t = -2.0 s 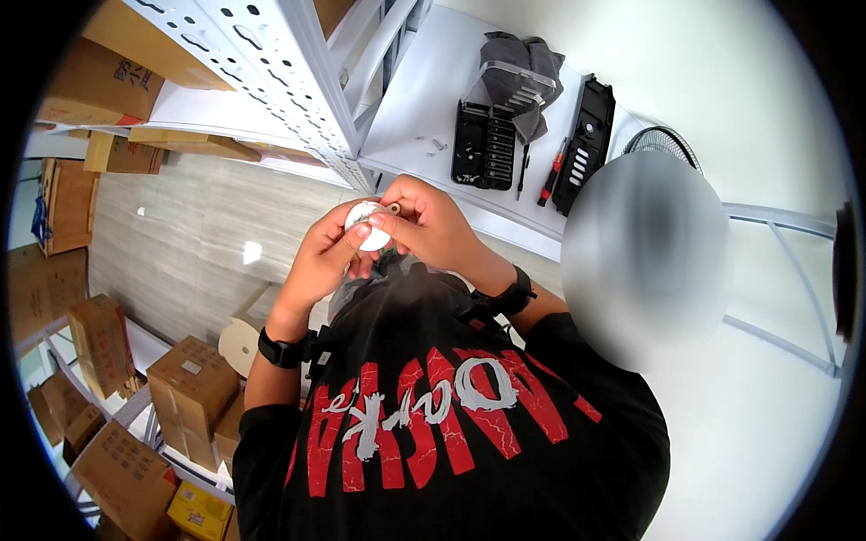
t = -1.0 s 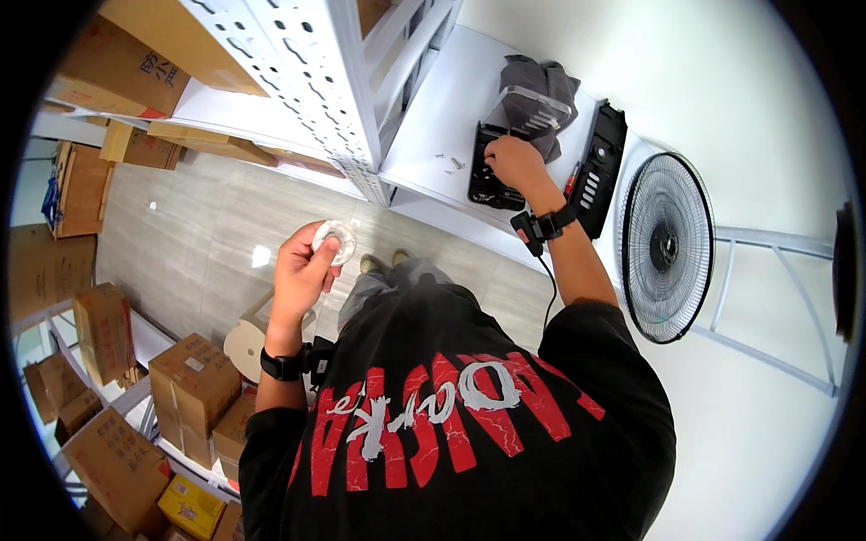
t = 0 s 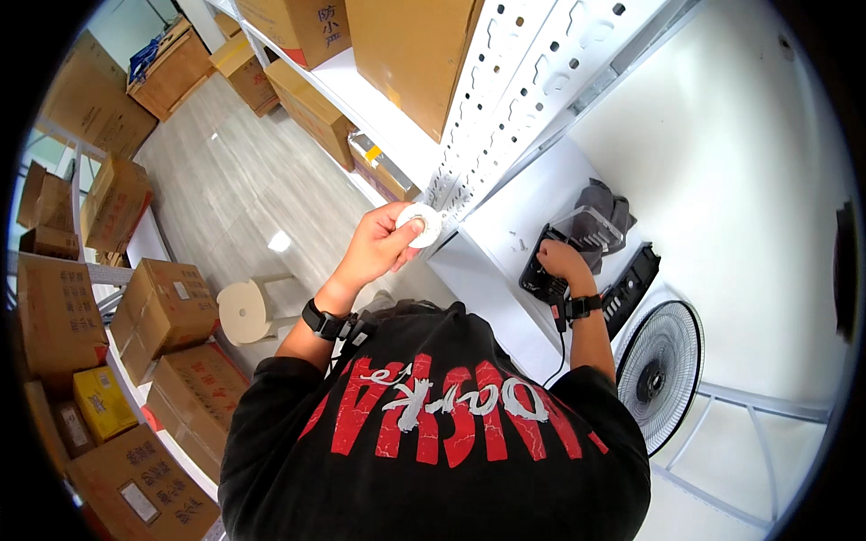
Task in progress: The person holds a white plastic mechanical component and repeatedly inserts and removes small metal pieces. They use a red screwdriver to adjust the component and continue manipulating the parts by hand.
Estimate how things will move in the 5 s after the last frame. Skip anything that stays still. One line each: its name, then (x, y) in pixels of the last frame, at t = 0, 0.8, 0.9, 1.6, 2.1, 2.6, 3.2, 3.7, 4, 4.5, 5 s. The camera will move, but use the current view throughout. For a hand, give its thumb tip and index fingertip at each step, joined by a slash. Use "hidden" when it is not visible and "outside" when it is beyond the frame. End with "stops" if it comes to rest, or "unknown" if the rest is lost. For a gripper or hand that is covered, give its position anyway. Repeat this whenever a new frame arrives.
white round plastic component: (419, 225) (415, 212) (407, 213) (423, 201) (419, 229) (445, 248) (425, 253) (404, 268) (392, 292) (411, 327) (423, 336)
small metal screw: hidden hidden hidden hidden hidden (468, 240) (444, 244) (420, 260) (405, 288) hidden hidden
left hand: (420, 223)/(428, 227) (414, 208)/(425, 211) (408, 209)/(420, 210) (428, 200)/(435, 194) (427, 233)/(431, 223) (459, 264)/(459, 240) (436, 269)/(436, 241) (410, 284)/(415, 255) (398, 308)/(406, 286) (417, 326)/(424, 329) (426, 334)/(437, 337)
right hand: (538, 253)/(543, 253) (547, 256)/(548, 258) (546, 254)/(545, 255) (543, 250)/(550, 252) (554, 245)/(559, 245) (473, 246)/(477, 244) (448, 253)/(451, 254) (423, 271)/(428, 272) (409, 296)/(420, 289) (428, 313)/(425, 302) (444, 334)/(443, 324)

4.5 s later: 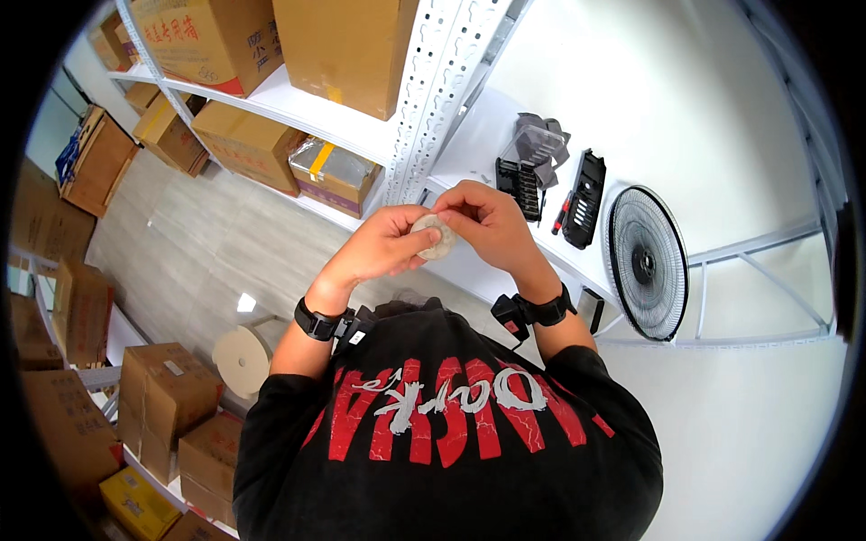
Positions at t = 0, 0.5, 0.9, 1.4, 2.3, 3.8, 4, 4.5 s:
white round plastic component: (432, 237) (444, 242) (441, 248) (460, 254) (510, 220) (467, 208) (441, 217) (389, 244)
red and black screwdriver: (562, 214) (562, 214) (562, 214) (562, 214) (562, 214) (593, 180) (540, 191) (470, 224)
left hand: (438, 231)/(443, 236) (447, 236)/(456, 240) (447, 246)/(447, 252) (467, 252)/(472, 254) (513, 219)/(513, 222) (470, 208)/(479, 196) (448, 218)/(457, 207) (396, 243)/(406, 236)
right hand: (443, 215)/(437, 208) (464, 226)/(459, 220) (464, 236)/(464, 230) (492, 247)/(488, 238) (547, 201)/(544, 191) (627, 190)/(630, 164) (577, 204)/(582, 170) (500, 239)/(510, 201)

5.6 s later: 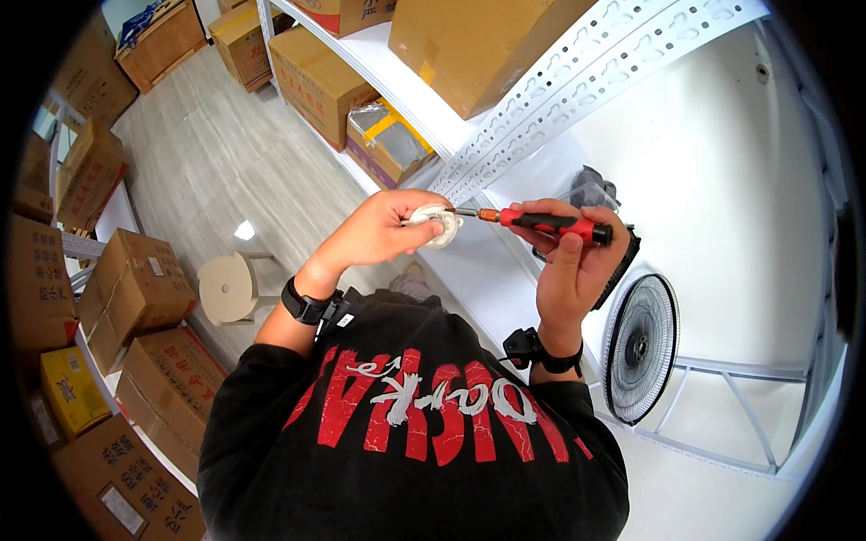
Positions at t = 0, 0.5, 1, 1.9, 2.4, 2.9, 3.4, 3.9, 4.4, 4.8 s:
white round plastic component: (434, 225) (431, 213) (429, 211) (419, 203) stops
red and black screwdriver: (533, 222) (501, 239) (508, 236) (491, 237) (487, 234) (487, 236) (492, 229) (479, 224) (482, 228) (485, 231)
left hand: (441, 228)/(453, 220) (442, 217)/(448, 205) (440, 218)/(438, 200) (429, 211)/(425, 187) (420, 208)/(418, 187) (424, 211)/(419, 186) (427, 213)/(419, 191) (420, 208)/(415, 185) stops
right hand: (576, 234)/(586, 203) (511, 263)/(528, 242) (518, 257)/(540, 247) (505, 262)/(524, 252) (498, 254)/(515, 247) (495, 256)/(509, 239) (504, 247)/(513, 234) (495, 247)/(505, 238) (495, 251)/(505, 241) (490, 252)/(500, 238)

